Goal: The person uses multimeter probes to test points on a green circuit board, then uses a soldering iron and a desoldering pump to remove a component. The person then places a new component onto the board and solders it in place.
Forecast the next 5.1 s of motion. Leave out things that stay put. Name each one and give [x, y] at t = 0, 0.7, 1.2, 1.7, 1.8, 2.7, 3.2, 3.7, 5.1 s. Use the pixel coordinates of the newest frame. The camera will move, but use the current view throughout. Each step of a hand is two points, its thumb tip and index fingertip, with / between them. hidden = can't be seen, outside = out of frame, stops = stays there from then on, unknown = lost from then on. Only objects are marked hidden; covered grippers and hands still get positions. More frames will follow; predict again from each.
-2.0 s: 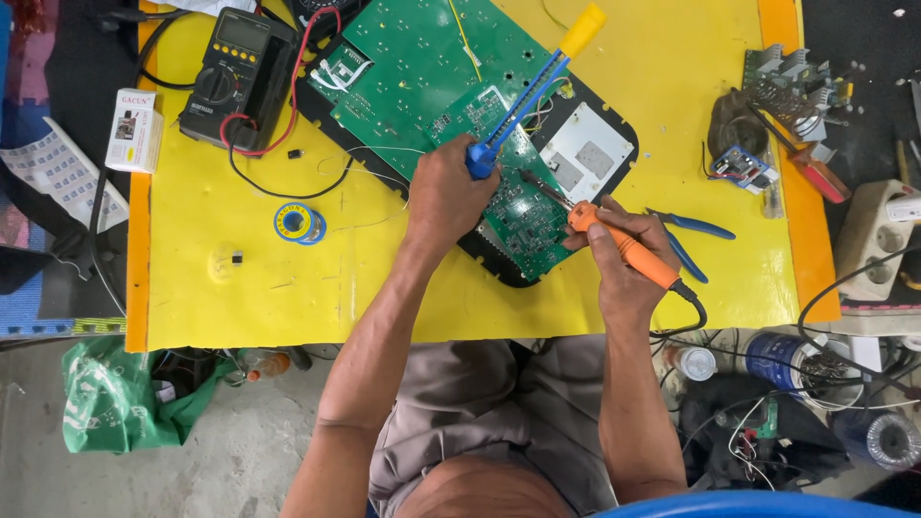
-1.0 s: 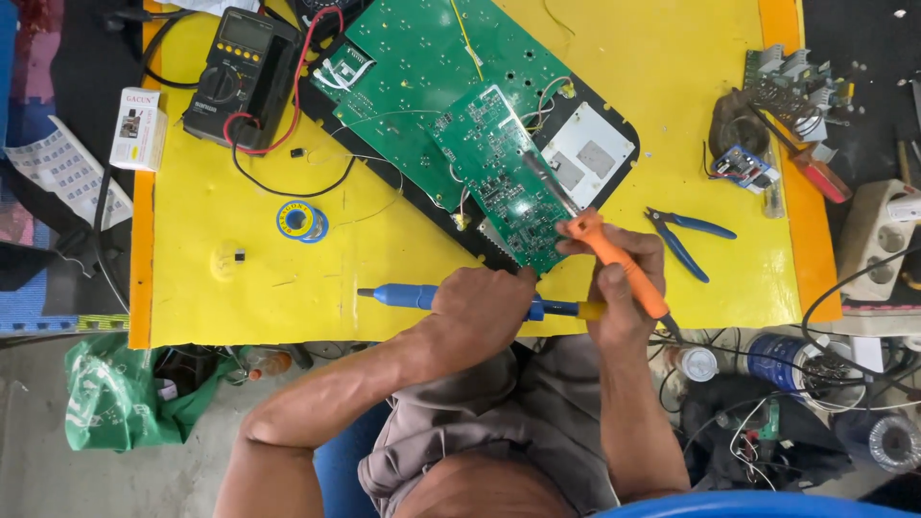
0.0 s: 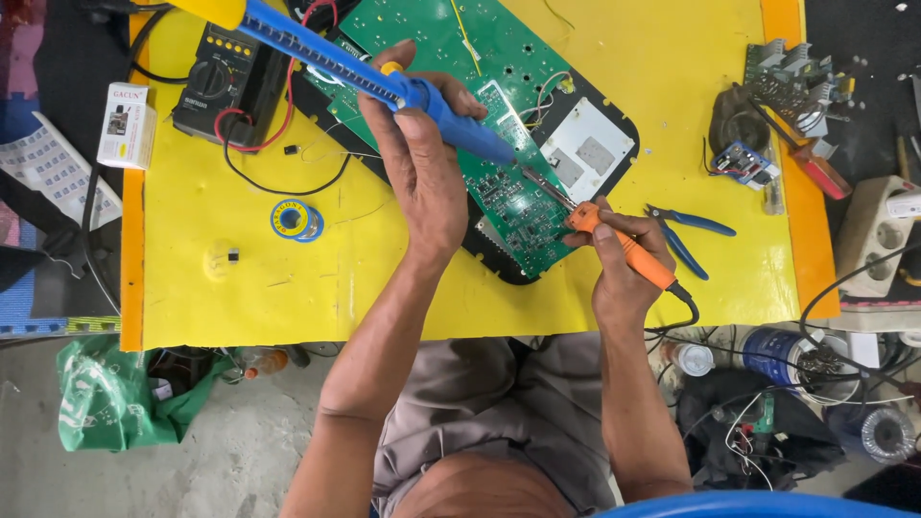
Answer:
blue and yellow desoldering pump: [403, 92] [419, 91] [489, 271] [499, 303] [503, 294] [399, 89] [406, 83] [353, 113] [430, 104]
orange soldering iron: [607, 235] [608, 237] [757, 247] [599, 268] [636, 258] [603, 238] [605, 239] [671, 254] [667, 244]
left hand: [407, 120]/[407, 55] [428, 113]/[433, 66] [495, 282]/[480, 253] [535, 308]/[543, 306] [505, 297]/[517, 281] [410, 108]/[410, 52] [413, 102]/[420, 44] [415, 140]/[360, 73] [429, 105]/[443, 79]
right hand: [602, 228]/[602, 222] [602, 228]/[602, 224] [762, 278]/[768, 243] [606, 304]/[602, 257] [662, 290]/[660, 248] [594, 230]/[595, 221] [594, 230]/[596, 225] [672, 260]/[680, 242] [671, 237]/[669, 226]

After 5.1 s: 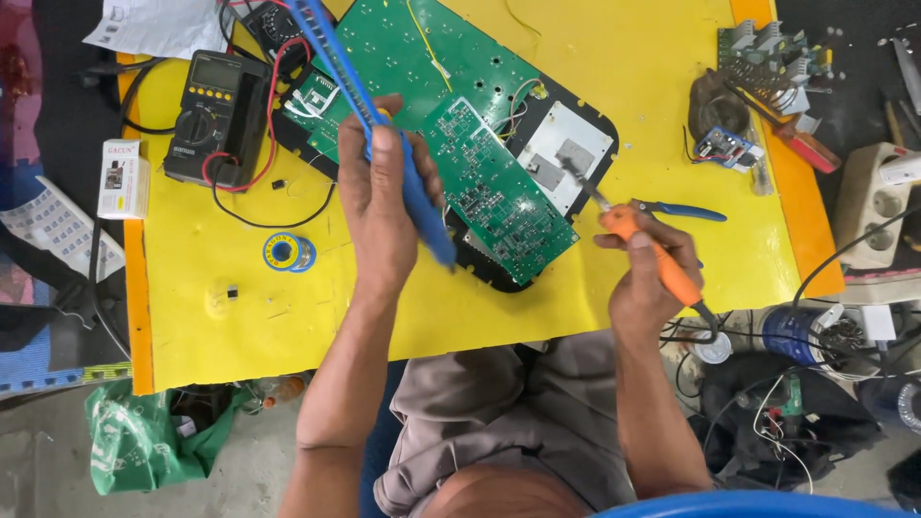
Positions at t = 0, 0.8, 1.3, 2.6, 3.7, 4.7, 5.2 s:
blue and yellow desoldering pump: [381, 137] [342, 185] [322, 141] [390, 142] [445, 159] stops
orange soldering iron: [642, 240] [840, 176] [842, 189] [802, 136] stops
small green circuit board: [498, 191] [498, 191] [498, 191] [489, 186] [553, 151] [564, 156] [564, 156]
black panel with large green board and metal plate: [445, 129] [445, 129] [445, 129] [445, 129] [473, 128] stops
dark green cylindrical capacitor: hidden hidden hidden hidden hidden [302, 129] [369, 109]
left hand: [379, 138]/[395, 110] [360, 195]/[307, 161] [240, 168]/[235, 155] [405, 190]/[378, 158] [276, 107]/[277, 81] [291, 134]/[297, 124] [286, 115]/[268, 106]
right hand: [645, 233]/[644, 222] [849, 164]/[827, 172] [855, 176]/[835, 179] [475, 277]/[484, 241] [561, 234]/[569, 218] [322, 169]/[299, 144] [377, 124]/[368, 101]

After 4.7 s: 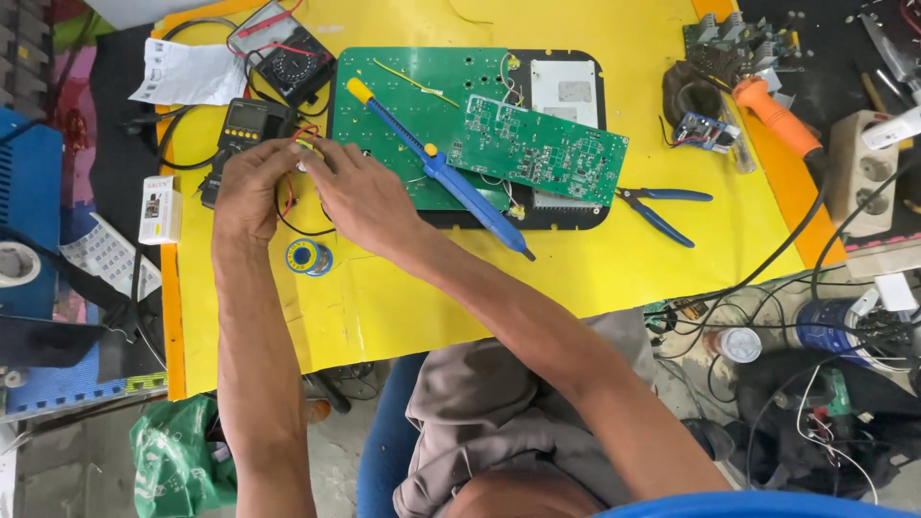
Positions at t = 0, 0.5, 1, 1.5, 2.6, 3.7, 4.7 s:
dark green cylindrical capacitor: [307, 147] [358, 121] [565, 92] [582, 108] [572, 111] [566, 111] [549, 99]
left hand: [298, 153]/[304, 145] [293, 137]/[279, 132] [483, 125]/[483, 112] [563, 120]/[568, 110] [545, 116]/[548, 112] [532, 104]/[537, 94] [552, 110]/[545, 82]
right hand: [324, 179]/[302, 158] [366, 133]/[357, 114] [567, 99]/[562, 72] [591, 110]/[576, 96] [574, 115]/[573, 95] [576, 120]/[580, 105] [581, 109]/[580, 95]

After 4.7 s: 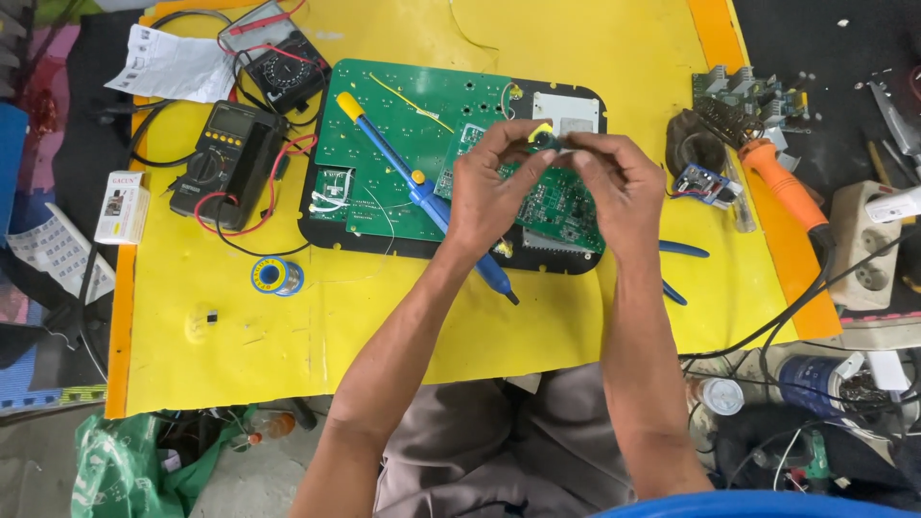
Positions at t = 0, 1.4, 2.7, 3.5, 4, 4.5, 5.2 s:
orange soldering iron: [773, 173] [809, 221] [630, 287] [619, 286] [707, 289] [688, 286] [792, 230]
dark green cylindrical capacitor: [544, 141] [572, 158] [569, 170] [569, 171] [566, 167] [568, 157] [559, 149]
left hand: [546, 153]/[541, 124] [570, 171]/[574, 143] [572, 177]/[577, 152] [577, 177]/[581, 151] [577, 180]/[571, 151] [566, 172]/[566, 149] [557, 169]/[559, 147]
right hand: [576, 155]/[577, 139] [834, 228]/[822, 245] [611, 284]/[619, 272] [607, 275]/[607, 268] [686, 283]/[697, 268] [669, 279]/[680, 268] [787, 220]/[797, 209]

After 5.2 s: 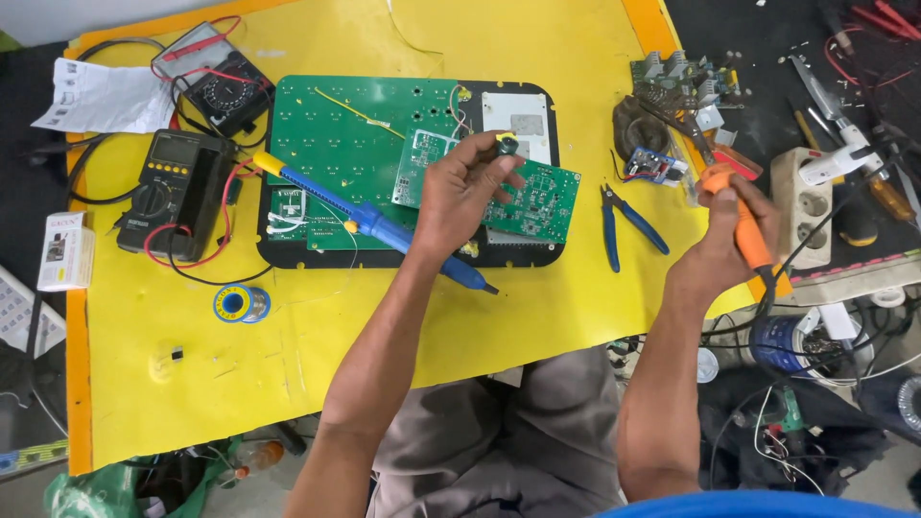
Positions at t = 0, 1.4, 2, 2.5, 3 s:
orange soldering iron: [731, 201] [719, 167] stops
small green circuit board: [486, 187] [501, 187] [468, 255] [446, 254] [450, 253]
dark green cylindrical capacitor: [507, 145] [591, 182] [563, 322] [471, 261] [458, 254]
left hand: [507, 164]/[507, 143] [425, 220]/[408, 115] [398, 175]/[379, 170] [390, 197]/[361, 178] [395, 192]/[369, 171]
right hand: [726, 192]/[734, 181] [604, 183]/[590, 189] [579, 336]/[557, 316] [475, 269]/[465, 254] [463, 258]/[451, 251]

